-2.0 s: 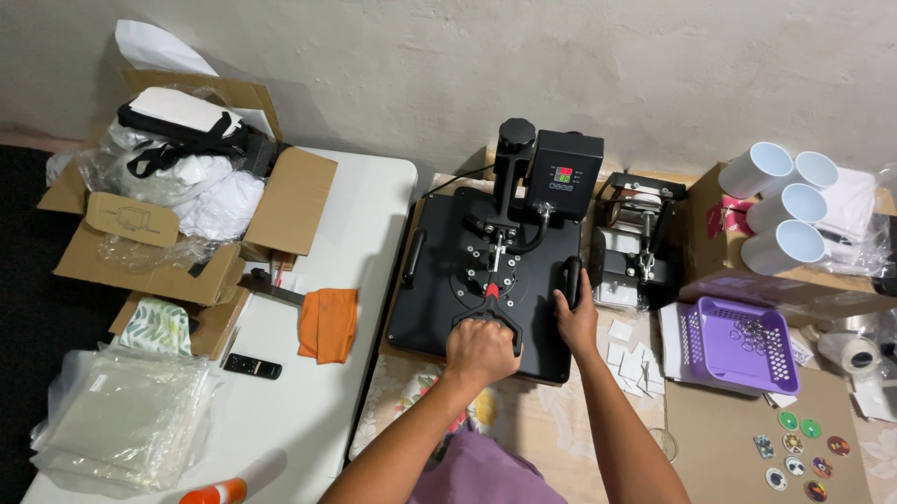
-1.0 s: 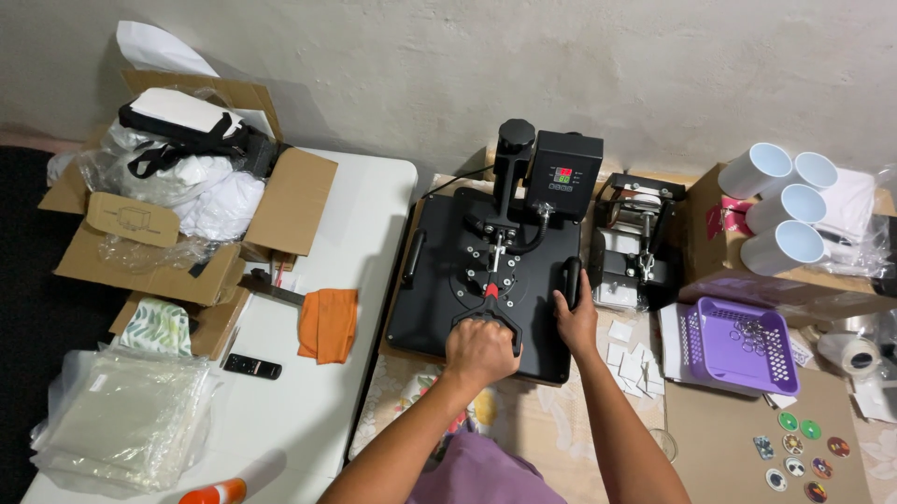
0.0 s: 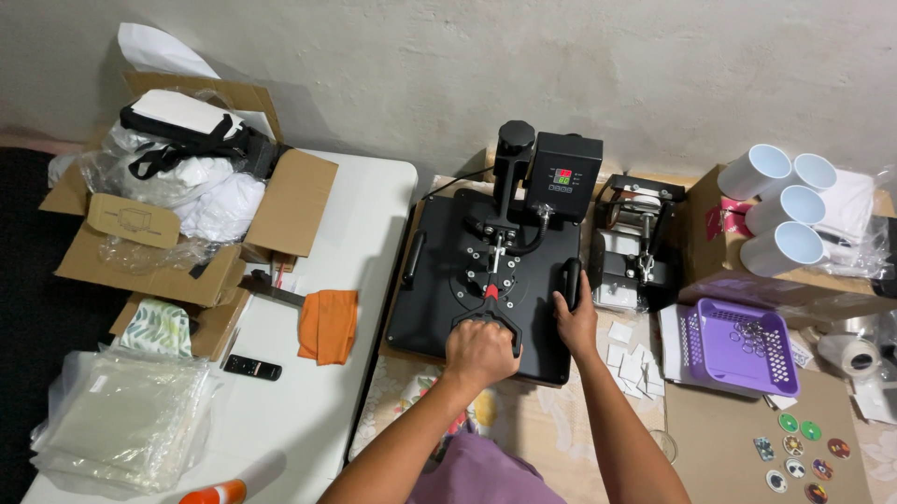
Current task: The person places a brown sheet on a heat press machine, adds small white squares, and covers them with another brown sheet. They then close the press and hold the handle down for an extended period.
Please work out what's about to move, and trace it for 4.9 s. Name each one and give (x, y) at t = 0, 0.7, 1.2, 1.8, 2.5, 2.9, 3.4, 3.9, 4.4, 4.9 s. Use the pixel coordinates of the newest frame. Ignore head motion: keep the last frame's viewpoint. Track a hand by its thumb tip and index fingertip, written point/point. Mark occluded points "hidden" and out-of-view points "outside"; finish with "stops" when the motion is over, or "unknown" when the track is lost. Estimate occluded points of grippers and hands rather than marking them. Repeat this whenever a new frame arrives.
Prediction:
right hand: (557, 293)/(583, 270) (557, 292)/(584, 270) (558, 293)/(584, 271) (557, 293)/(583, 270) (557, 293)/(584, 270) (557, 295)/(584, 271) (558, 301)/(583, 276) (559, 303)/(583, 280) (560, 306)/(582, 285) (562, 309)/(583, 292)

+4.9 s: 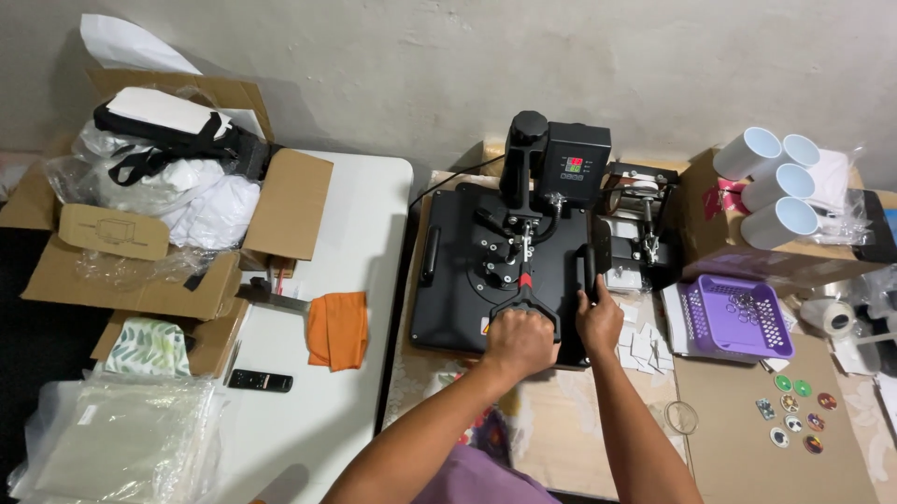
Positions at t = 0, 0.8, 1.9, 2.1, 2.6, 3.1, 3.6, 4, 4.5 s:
left hand: (557, 335)/(537, 342) (544, 331)/(538, 340) (550, 327)/(540, 332) (548, 326)/(543, 332) (547, 328)/(545, 332) (547, 328)/(542, 333) (540, 331)/(537, 336) (546, 325)/(533, 338) (539, 328)/(535, 339)
right hand: (582, 292)/(601, 275) (583, 293)/(599, 277) (579, 279)/(593, 256) stops

